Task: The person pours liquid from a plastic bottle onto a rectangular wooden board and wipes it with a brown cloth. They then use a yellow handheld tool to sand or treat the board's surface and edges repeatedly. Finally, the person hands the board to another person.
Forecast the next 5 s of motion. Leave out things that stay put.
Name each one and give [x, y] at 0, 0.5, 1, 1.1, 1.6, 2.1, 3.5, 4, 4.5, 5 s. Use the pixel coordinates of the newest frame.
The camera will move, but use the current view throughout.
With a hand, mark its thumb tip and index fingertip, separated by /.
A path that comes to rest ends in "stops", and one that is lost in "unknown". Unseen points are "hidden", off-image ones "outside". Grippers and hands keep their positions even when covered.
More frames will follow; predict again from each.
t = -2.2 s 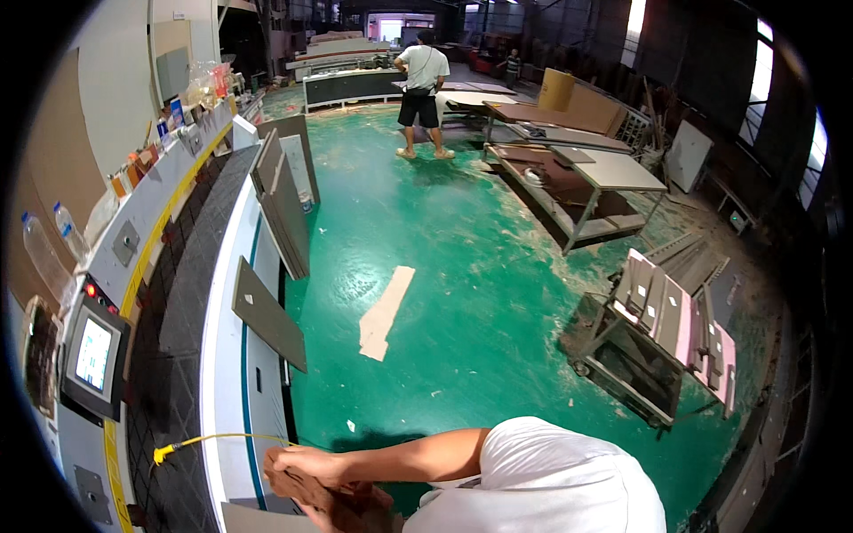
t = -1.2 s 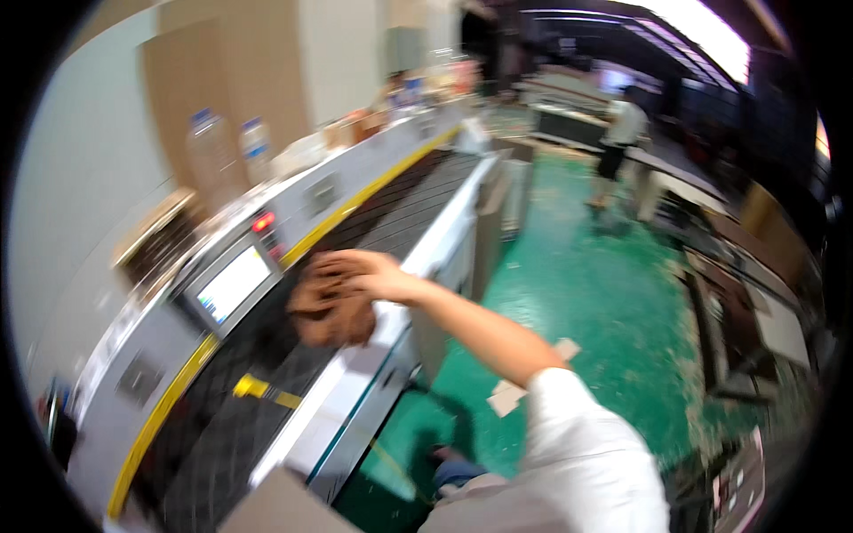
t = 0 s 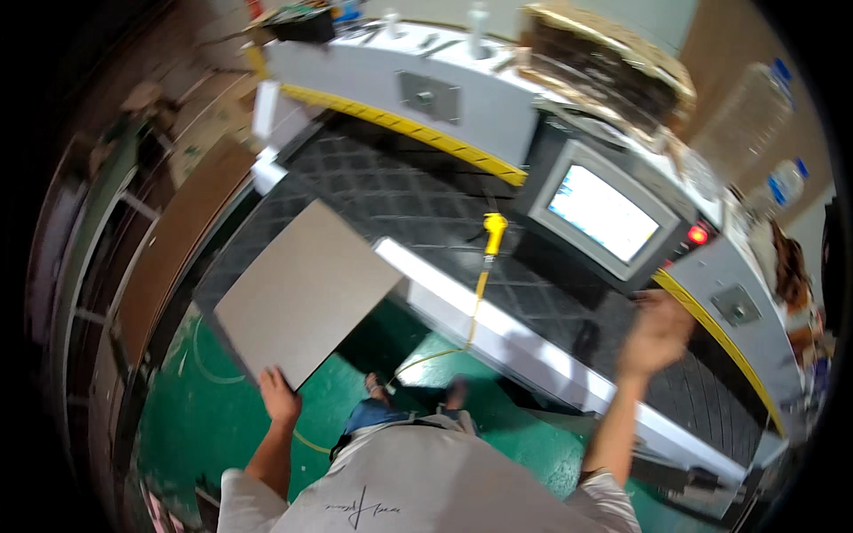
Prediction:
yellow air blow gun with hose: [494, 229] [492, 232] [404, 340] [396, 346] [397, 439] [358, 420] [237, 258] [405, 270] [427, 311] [409, 257]
rectangular gray-brown wooden board: [307, 293] [307, 293] [307, 293] [307, 293] [278, 314] [225, 295] [276, 246] [331, 219] [360, 204] [374, 180]
left hand: [289, 393]/[272, 366] [302, 399]/[277, 364] [310, 394]/[303, 356] [311, 391]/[302, 352] [309, 367]/[310, 338] [185, 308]/[177, 287] [278, 329]/[264, 290] [305, 291]/[290, 253] [338, 279]/[321, 240] [360, 246]/[343, 209]
right hand: [651, 297]/[655, 285] [489, 264]/[493, 259] [422, 371]/[404, 362] [415, 371]/[402, 368] [409, 455]/[406, 440] [369, 451]/[358, 415] [247, 272]/[253, 266] [403, 310]/[417, 284] [413, 344]/[412, 323] [394, 294]/[402, 268]

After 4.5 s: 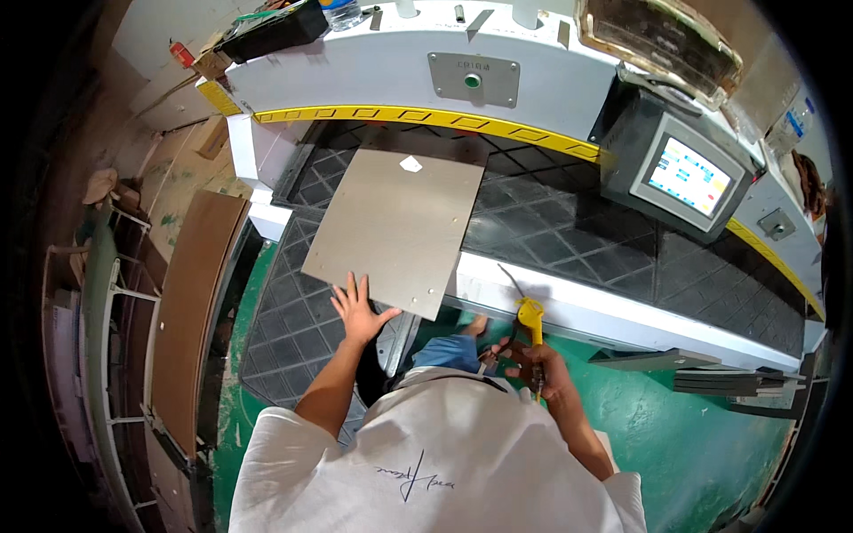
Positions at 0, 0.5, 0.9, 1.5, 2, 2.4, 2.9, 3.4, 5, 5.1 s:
yellow air blow gun with hose: [530, 316] [503, 270] [470, 204] [474, 146] [471, 242] [495, 326] [682, 397] [610, 409] [542, 359] [531, 362]
rectangular gray-brown wooden board: [397, 224] [399, 193] stops
left hand: [400, 312]/[362, 277] [409, 268]/[372, 235] [413, 264]/[375, 233] [412, 264]/[369, 233] [410, 265]/[368, 235] [408, 263]/[368, 234] [399, 256]/[365, 232] [395, 256]/[366, 232] [417, 270]/[387, 237] [428, 272]/[403, 236]
right hand: [525, 353]/[510, 331] [496, 313]/[487, 280] [456, 252]/[459, 219] [443, 191]/[460, 157] [461, 275]/[460, 258] [490, 345]/[483, 341] [667, 386]/[666, 384] [595, 436]/[588, 409] [537, 371]/[549, 361] [523, 378]/[534, 366]

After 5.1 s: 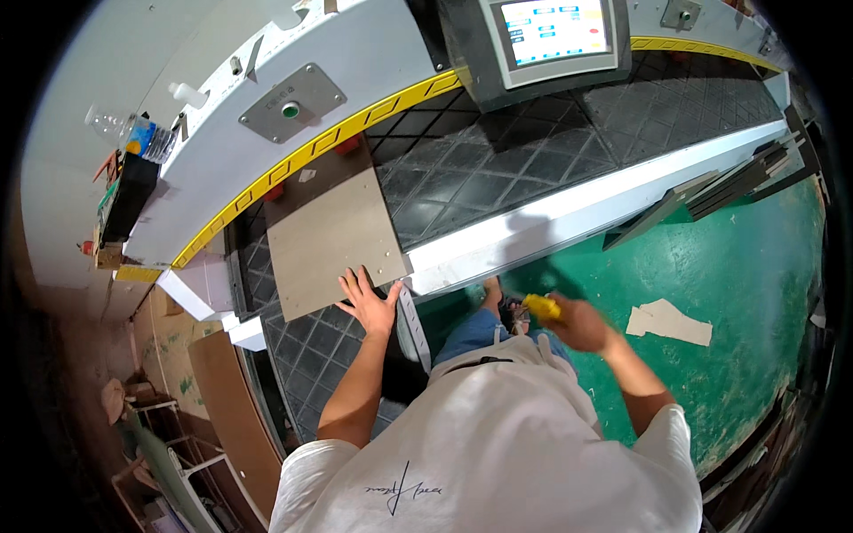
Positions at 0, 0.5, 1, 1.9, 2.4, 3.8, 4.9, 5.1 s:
yellow air blow gun with hose: [541, 306] [544, 320] [630, 274] [560, 333] [565, 320] [555, 323] [517, 310] [509, 298]
rectangular gray-brown wooden board: [333, 232] [333, 232] [333, 232] [333, 232] [333, 232] [333, 232] [343, 232] [372, 236]
left hand: [401, 285]/[358, 269] [401, 281]/[357, 267] [401, 280]/[356, 267] [407, 279]/[361, 267] [408, 279]/[361, 267] [388, 257]/[361, 248] [412, 238]/[391, 209] [420, 296]/[418, 265]
right hand: [544, 326]/[546, 307] [539, 342]/[539, 334] [618, 286]/[619, 283] [558, 352]/[561, 348] [558, 339]/[559, 335] [549, 342]/[549, 340] [531, 331]/[514, 324] [523, 321]/[521, 294]

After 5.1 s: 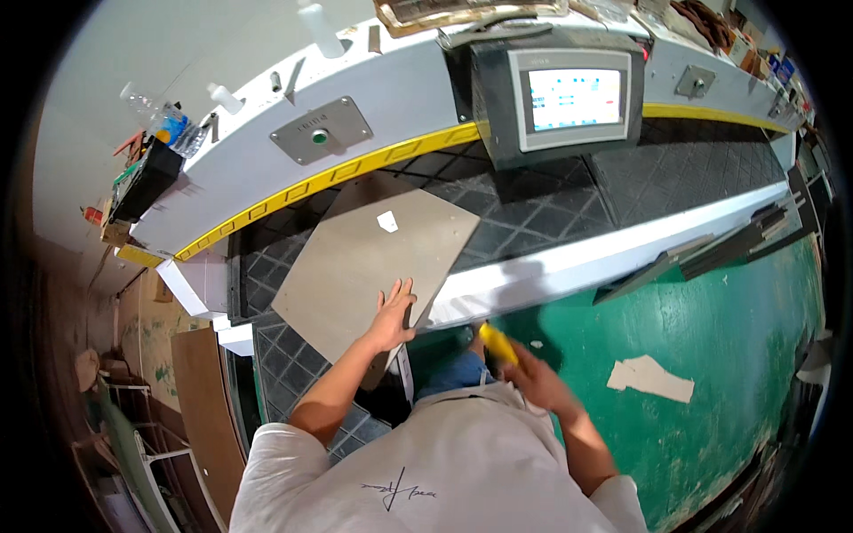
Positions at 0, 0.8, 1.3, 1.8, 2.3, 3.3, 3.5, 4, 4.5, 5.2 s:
yellow air blow gun with hose: [496, 342] [452, 239] [516, 336] [491, 340] [478, 333] [366, 209] [361, 196] [437, 324] [508, 332] [533, 357]
rectangular gray-brown wooden board: [373, 266] [374, 284] [371, 278] [362, 264] [350, 236] [337, 241] [337, 243] [349, 231] stops
left hand: [411, 330]/[413, 301] [423, 375]/[399, 348] [416, 340]/[379, 324] [391, 320]/[353, 306] [372, 283]/[337, 263] [370, 280]/[341, 261] [373, 277]/[339, 260] [374, 277]/[338, 260] [367, 280]/[340, 267] [382, 305]/[364, 288]
right hand: [507, 366]/[508, 341] [452, 258]/[455, 238] [519, 357]/[519, 338] [492, 377]/[482, 359] [485, 374]/[470, 347] [359, 272]/[359, 234] [351, 255]/[354, 219] [440, 346]/[441, 341] [503, 352]/[502, 354] [529, 373]/[527, 371]

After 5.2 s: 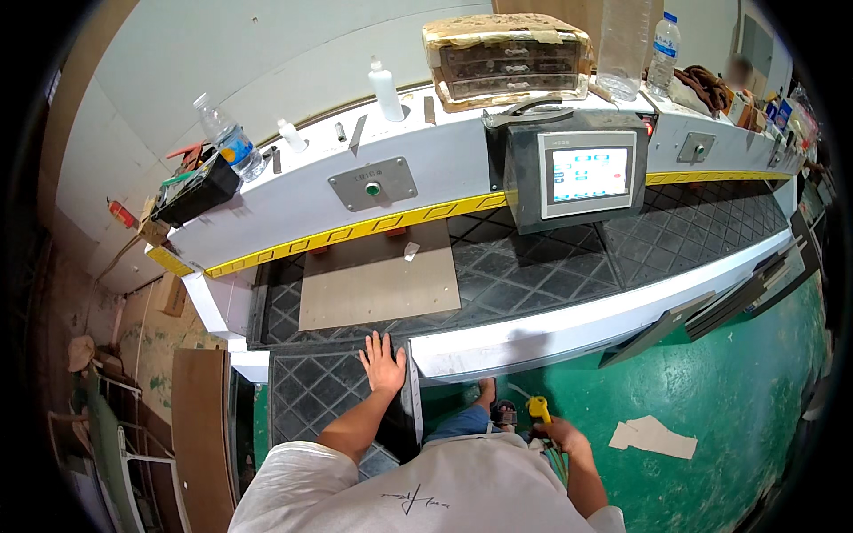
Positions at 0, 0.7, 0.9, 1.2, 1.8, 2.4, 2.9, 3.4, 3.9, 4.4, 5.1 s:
yellow air blow gun with hose: [538, 409] [554, 444] [555, 444] [565, 453] [555, 449] [561, 399] [561, 402] [546, 433] [562, 413] [568, 412] [549, 429]
right hand: [534, 424]/[532, 422] [547, 458]/[549, 462] [548, 455]/[550, 460] [560, 466]/[565, 471] [554, 463]/[556, 468] [552, 424]/[548, 409] [551, 429]/[546, 420] [550, 455]/[542, 450] [556, 431]/[550, 427] [560, 430]/[554, 433] [548, 449]/[544, 450]

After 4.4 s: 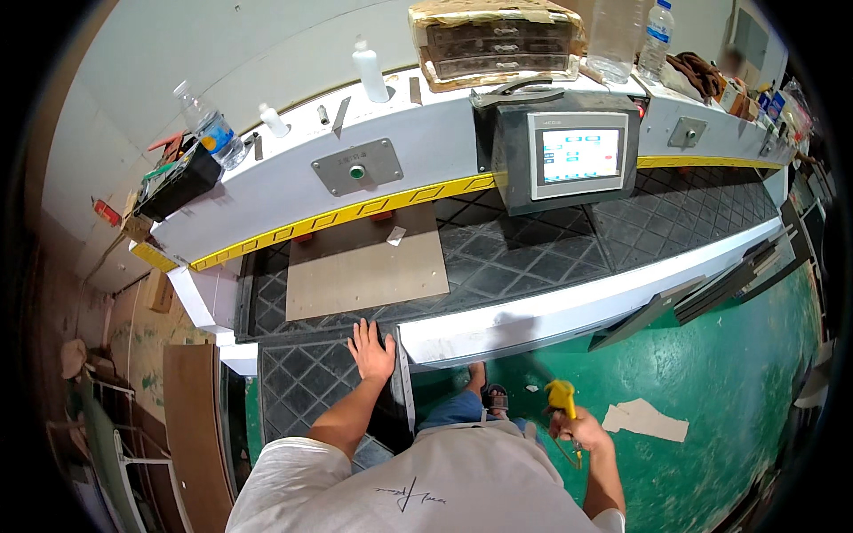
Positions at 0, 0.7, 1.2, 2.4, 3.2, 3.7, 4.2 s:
yellow air blow gun with hose: [561, 396] [542, 414] [560, 376] [589, 413] [549, 390] [509, 367] [430, 302]
rectangular gray-brown wooden board: [367, 264] [367, 264] [367, 264] [367, 264] [367, 264] [379, 304] [351, 311]
left hand: [388, 337]/[372, 322] [388, 340]/[371, 325] [427, 297]/[399, 283] [452, 289]/[430, 270] [451, 296]/[430, 276] [385, 413]/[389, 386] [365, 407]/[331, 388]
right hand: [553, 414]/[547, 418] [542, 433]/[538, 435] [555, 394]/[549, 395] [574, 425]/[567, 424] [552, 410]/[529, 405] [513, 388]/[514, 385] [433, 317]/[444, 312]

